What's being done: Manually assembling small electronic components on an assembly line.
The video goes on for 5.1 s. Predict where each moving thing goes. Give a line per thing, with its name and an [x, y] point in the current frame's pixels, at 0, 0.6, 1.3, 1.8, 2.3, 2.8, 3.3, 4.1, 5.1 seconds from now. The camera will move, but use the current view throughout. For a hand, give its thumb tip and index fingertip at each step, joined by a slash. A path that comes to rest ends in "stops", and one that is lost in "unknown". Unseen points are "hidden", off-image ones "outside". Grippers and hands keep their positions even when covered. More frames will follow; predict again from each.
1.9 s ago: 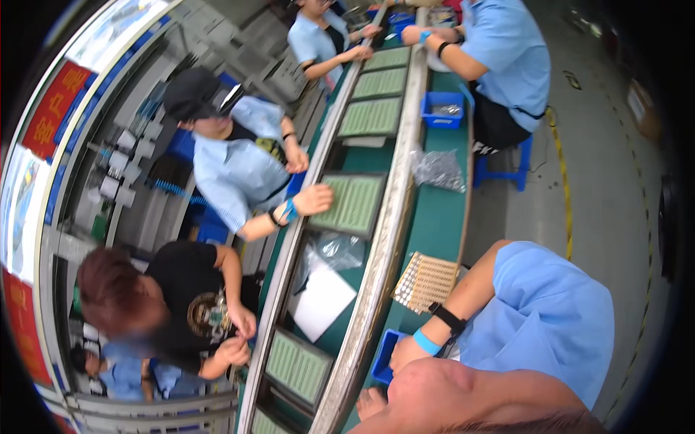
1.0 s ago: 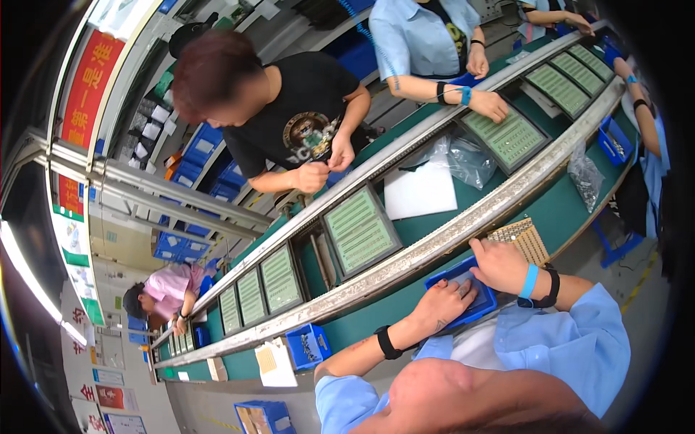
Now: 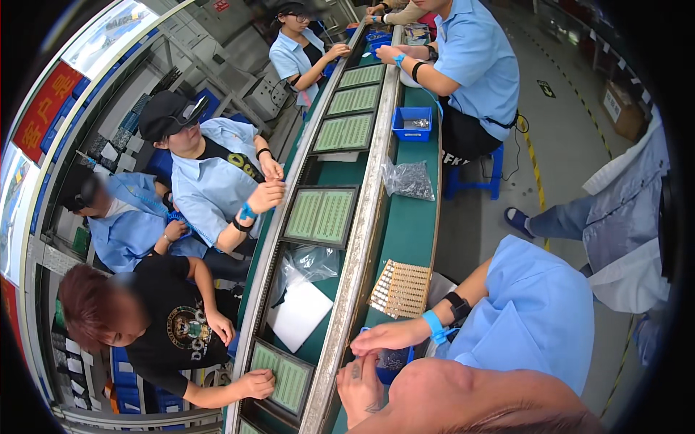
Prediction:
handful of small metal components: hidden hidden hidden hidden [419, 228] hidden hidden hidden [438, 210]
left hand: [376, 366]/[378, 354] [382, 318]/[384, 304] [384, 269]/[381, 265] [382, 245]/[378, 243] [398, 224]/[395, 226] [484, 214]/[487, 210] [360, 163]/[356, 163] [352, 170]/[349, 169] [304, 170]/[302, 168]
right hand: [357, 348]/[350, 352] [372, 299]/[366, 315] [393, 255]/[390, 266] [387, 234]/[386, 244] [405, 212]/[404, 225] [496, 205]/[496, 218] [465, 222]/[463, 232] [453, 230]/[450, 240] [438, 177]/[410, 203]

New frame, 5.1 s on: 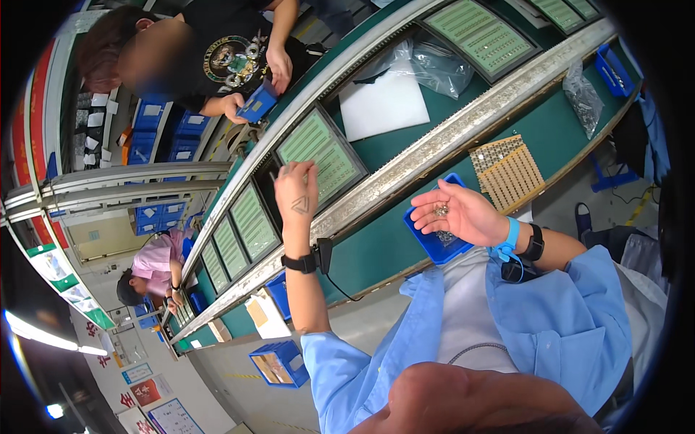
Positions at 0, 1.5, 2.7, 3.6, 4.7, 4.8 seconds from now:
handful of small metal components: [441, 210] hidden [443, 213] [452, 196] hidden hidden
left hand: [309, 166]/[307, 164] [368, 194]/[367, 189] [323, 152]/[323, 151] [435, 200]/[439, 191] [421, 219]/[419, 214] [435, 224]/[436, 216]
right hand: [442, 177]/[414, 203] [418, 208]/[411, 213] [434, 193]/[415, 206] [470, 146]/[421, 178] [426, 211]/[421, 217] [439, 215]/[439, 221]

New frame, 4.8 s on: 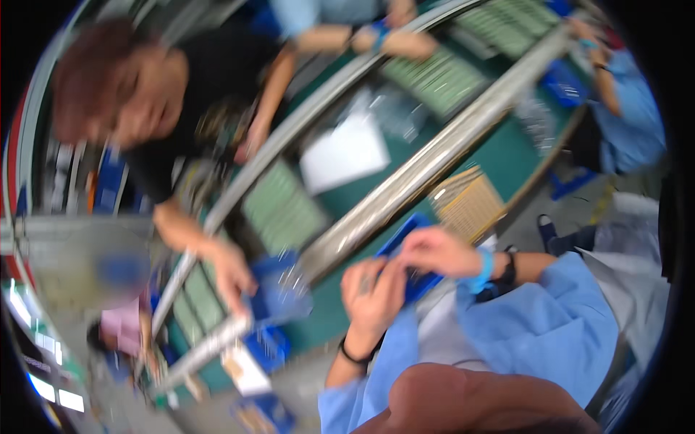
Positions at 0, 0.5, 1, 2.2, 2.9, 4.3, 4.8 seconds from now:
left hand: [399, 266]/[399, 259] [395, 301]/[397, 298] [368, 302]/[367, 303] [276, 232]/[273, 232] [283, 209]/[281, 207] stops
right hand: [401, 257]/[402, 262] [433, 233]/[450, 244] [433, 234]/[458, 242] [360, 322]/[390, 326] [316, 251]/[351, 254] [399, 239]/[427, 251] [399, 235]/[417, 252]

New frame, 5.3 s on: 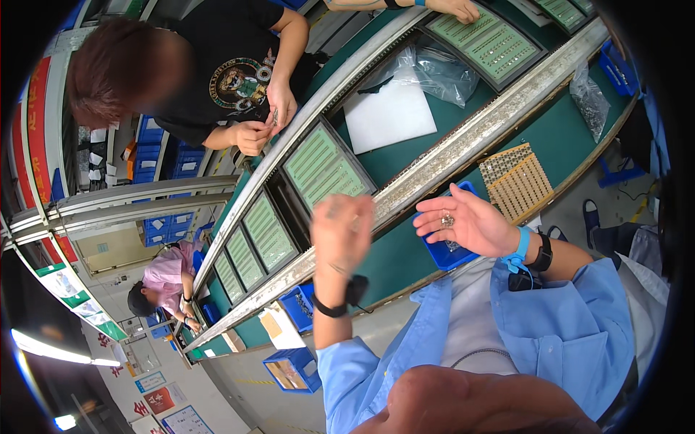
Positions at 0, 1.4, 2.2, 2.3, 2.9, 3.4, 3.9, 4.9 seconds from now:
handful of small metal components: [446, 220] [436, 234] hidden hidden hidden hidden hidden hidden
left hand: [366, 206]/[368, 200] [424, 236]/[423, 231] [417, 235]/[413, 232] [412, 232]/[412, 233] [424, 241]/[434, 237] [436, 235]/[431, 232] [403, 229]/[398, 228] [328, 174]/[326, 172]
right hand: [449, 184]/[419, 209] [434, 207]/[407, 219] [423, 233]/[412, 239] [425, 232]/[418, 238] [433, 247]/[434, 237] [438, 227]/[442, 230] [402, 214]/[403, 226] [352, 165]/[343, 168]

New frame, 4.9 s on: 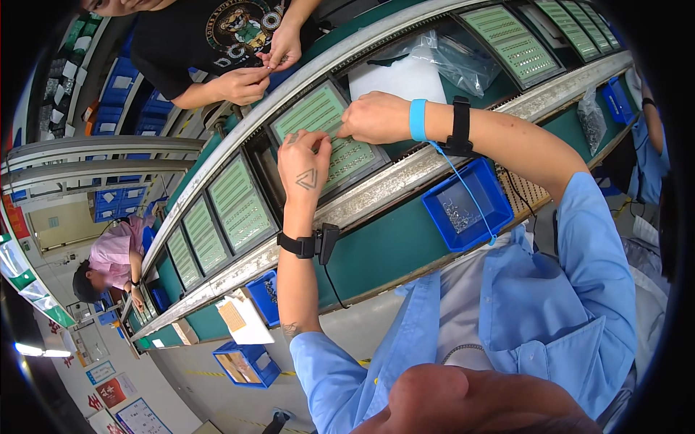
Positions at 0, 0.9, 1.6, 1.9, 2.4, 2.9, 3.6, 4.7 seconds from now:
handful of small metal components: hidden hidden hidden hidden hidden hidden [447, 186] [455, 205]
left hand: [327, 139]/[324, 137] [338, 147]/[334, 144] [405, 197]/[408, 195] [383, 191]/[386, 188] [329, 140]/[326, 140] [329, 141]/[327, 139] [408, 190]/[417, 180] [422, 210]/[425, 204]
right hand: [358, 133]/[344, 136] [410, 151]/[395, 144] [419, 193]/[418, 193] [416, 195]/[411, 196] [440, 210]/[433, 215] [438, 204]/[430, 207] [467, 138]/[417, 164] [432, 204]/[428, 211]

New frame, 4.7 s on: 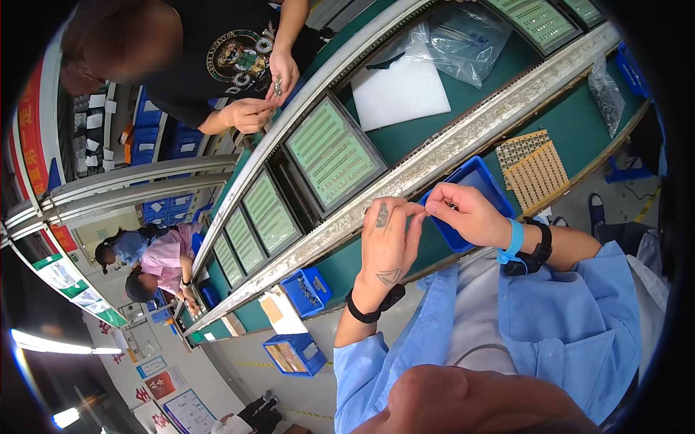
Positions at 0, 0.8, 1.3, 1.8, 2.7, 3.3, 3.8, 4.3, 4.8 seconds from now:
left hand: [418, 215]/[417, 209] [339, 153]/[336, 151] [339, 152]/[336, 151] [338, 151]/[336, 150] [434, 216]/[436, 206] [451, 210]/[445, 205] [429, 222]/[427, 217] [337, 163]/[333, 163] [341, 159]/[337, 159]
right hand: [428, 208]/[427, 214] [435, 210]/[429, 213] [437, 210]/[431, 213] [437, 209]/[431, 212] [466, 162]/[418, 189] [458, 192]/[453, 199] [446, 210]/[450, 217] [445, 217]/[442, 226] [443, 216]/[442, 224]

